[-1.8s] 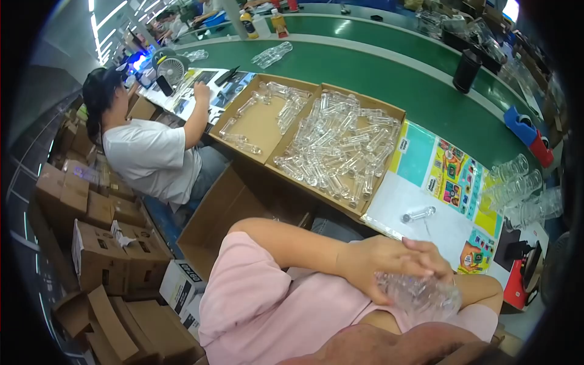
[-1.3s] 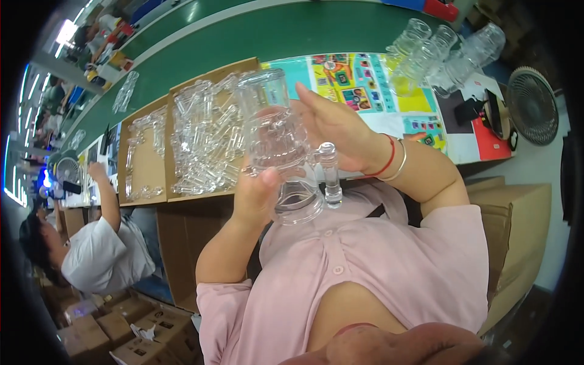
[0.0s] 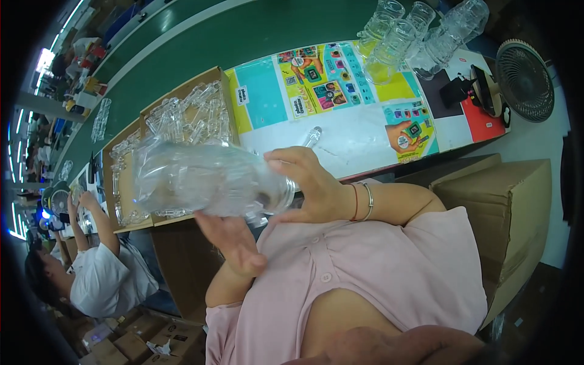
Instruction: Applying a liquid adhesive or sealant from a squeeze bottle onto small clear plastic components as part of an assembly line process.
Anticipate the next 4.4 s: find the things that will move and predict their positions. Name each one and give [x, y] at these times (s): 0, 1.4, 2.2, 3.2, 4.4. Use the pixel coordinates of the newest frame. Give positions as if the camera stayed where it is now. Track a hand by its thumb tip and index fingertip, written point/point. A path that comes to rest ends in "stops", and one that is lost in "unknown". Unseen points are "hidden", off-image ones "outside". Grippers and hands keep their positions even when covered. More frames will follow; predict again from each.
large clear plastic figure body: [212, 180] [254, 188] [267, 185] [294, 176] [353, 282]
small clear plastic arm piece: [312, 139] [329, 175] [329, 186] [338, 192] hidden
left hand: [253, 263]/[189, 195] [259, 221]/[234, 174] [281, 224]/[239, 173] [312, 215]/[282, 169] [344, 300]/[354, 246]
right hand: [282, 230]/[276, 169] [334, 166]/[314, 138] [336, 195]/[320, 158] [306, 134]/[288, 154] [372, 260]/[331, 268]

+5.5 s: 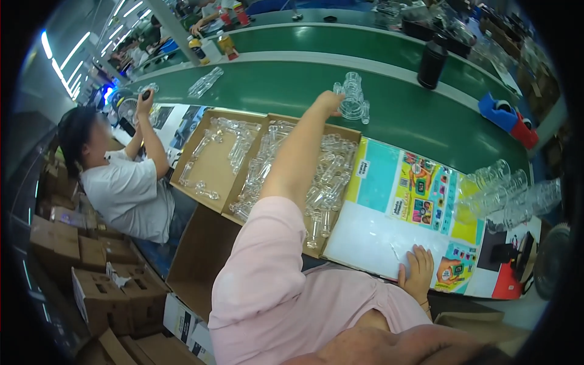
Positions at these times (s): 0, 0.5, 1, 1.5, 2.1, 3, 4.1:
large clear plastic figure body: [351, 96] [340, 101] stops
small clear plastic arm piece: hidden hidden hidden [328, 210] [396, 251] [391, 267] [383, 263]
black squeeze bottle: [507, 254] [507, 254] [507, 254] [504, 254] [451, 284] [437, 299] [428, 296]
left hand: [343, 92]/[341, 97] [245, 118]/[230, 111] [217, 120]/[214, 111] [310, 218]/[313, 198] [379, 262]/[382, 241] [371, 287]/[372, 268] [362, 279]/[366, 267]
right hand: [405, 267]/[411, 255] [409, 267]/[415, 255] [401, 266]/[406, 255] [498, 256]/[511, 265] [446, 298]/[467, 274] [440, 304]/[456, 273] [429, 298]/[443, 274]

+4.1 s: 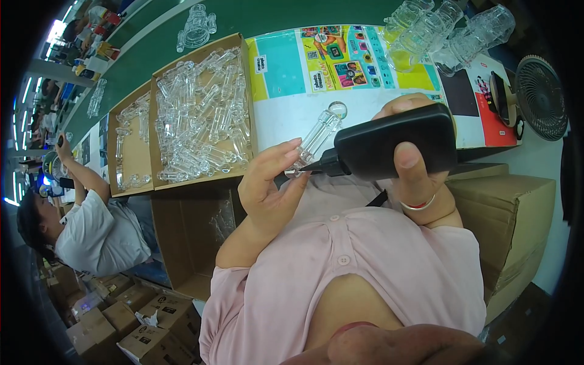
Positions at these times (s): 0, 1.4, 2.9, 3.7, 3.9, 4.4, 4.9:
small clear plastic arm piece: [316, 139] [303, 162] [271, 91] stops
black squeeze bottle: [391, 144] [355, 217] [384, 97] [374, 89] [363, 79] [337, 57] [339, 59]
small clear plastic arm piece: hidden hidden hidden [221, 102] [229, 109] [249, 107] [235, 100]
left hand: [307, 172]/[293, 152] [300, 176]/[277, 149] [247, 117]/[233, 100] [228, 105]/[214, 98] [238, 106]/[225, 102] [260, 112]/[247, 99] [232, 103]/[222, 98]
right hand: [396, 149]/[396, 109] [360, 222]/[376, 221] [386, 83]/[371, 84] [376, 74]/[357, 75] [365, 63]/[346, 67] [338, 45]/[322, 50] [342, 48]/[324, 51]

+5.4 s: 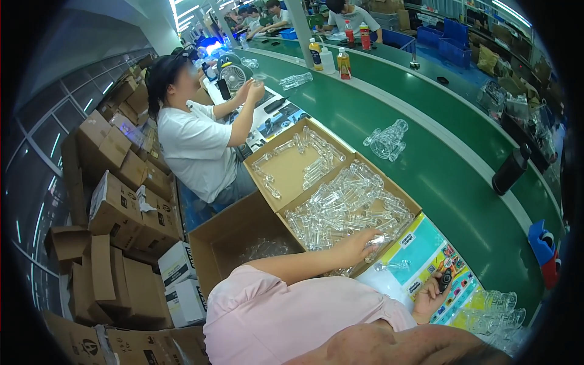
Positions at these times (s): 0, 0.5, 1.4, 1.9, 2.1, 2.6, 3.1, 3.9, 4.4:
left hand: [376, 248]/[378, 234] [375, 239]/[376, 230] [370, 237]/[374, 231] [364, 245]/[375, 236] [364, 246]/[376, 238] [369, 246]/[379, 239] [372, 248]/[379, 240] stops

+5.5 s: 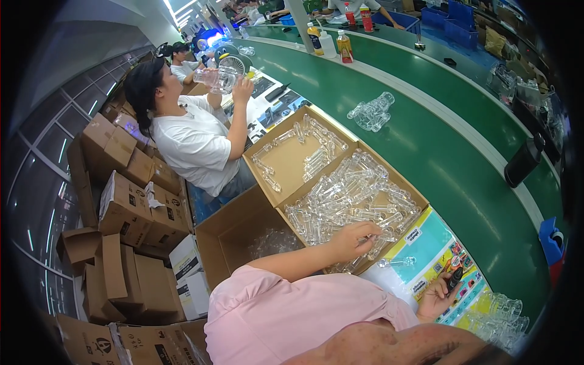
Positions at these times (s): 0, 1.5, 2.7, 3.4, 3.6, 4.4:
small clear plastic arm piece: [378, 236] [378, 233] [376, 243] [373, 240] [372, 244] [373, 250]
left hand: [372, 239]/[380, 233] [370, 233]/[379, 226] [369, 242]/[376, 232] [367, 240]/[373, 229] [370, 243]/[375, 234] [374, 250]/[378, 246]

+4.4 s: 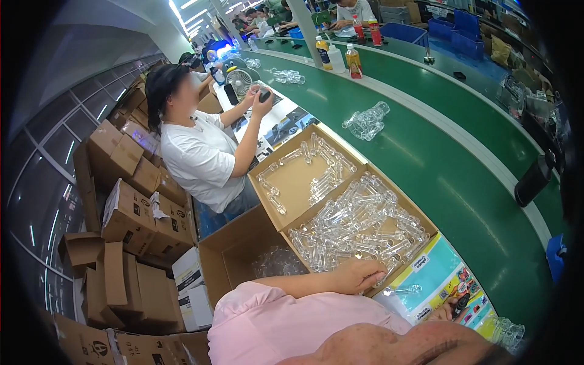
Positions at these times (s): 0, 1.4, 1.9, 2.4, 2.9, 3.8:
left hand: [379, 277]/[383, 272] [381, 290]/[380, 286] [373, 294]/[379, 285] [373, 290]/[379, 285] [372, 289]/[382, 280] [378, 287]/[382, 283]

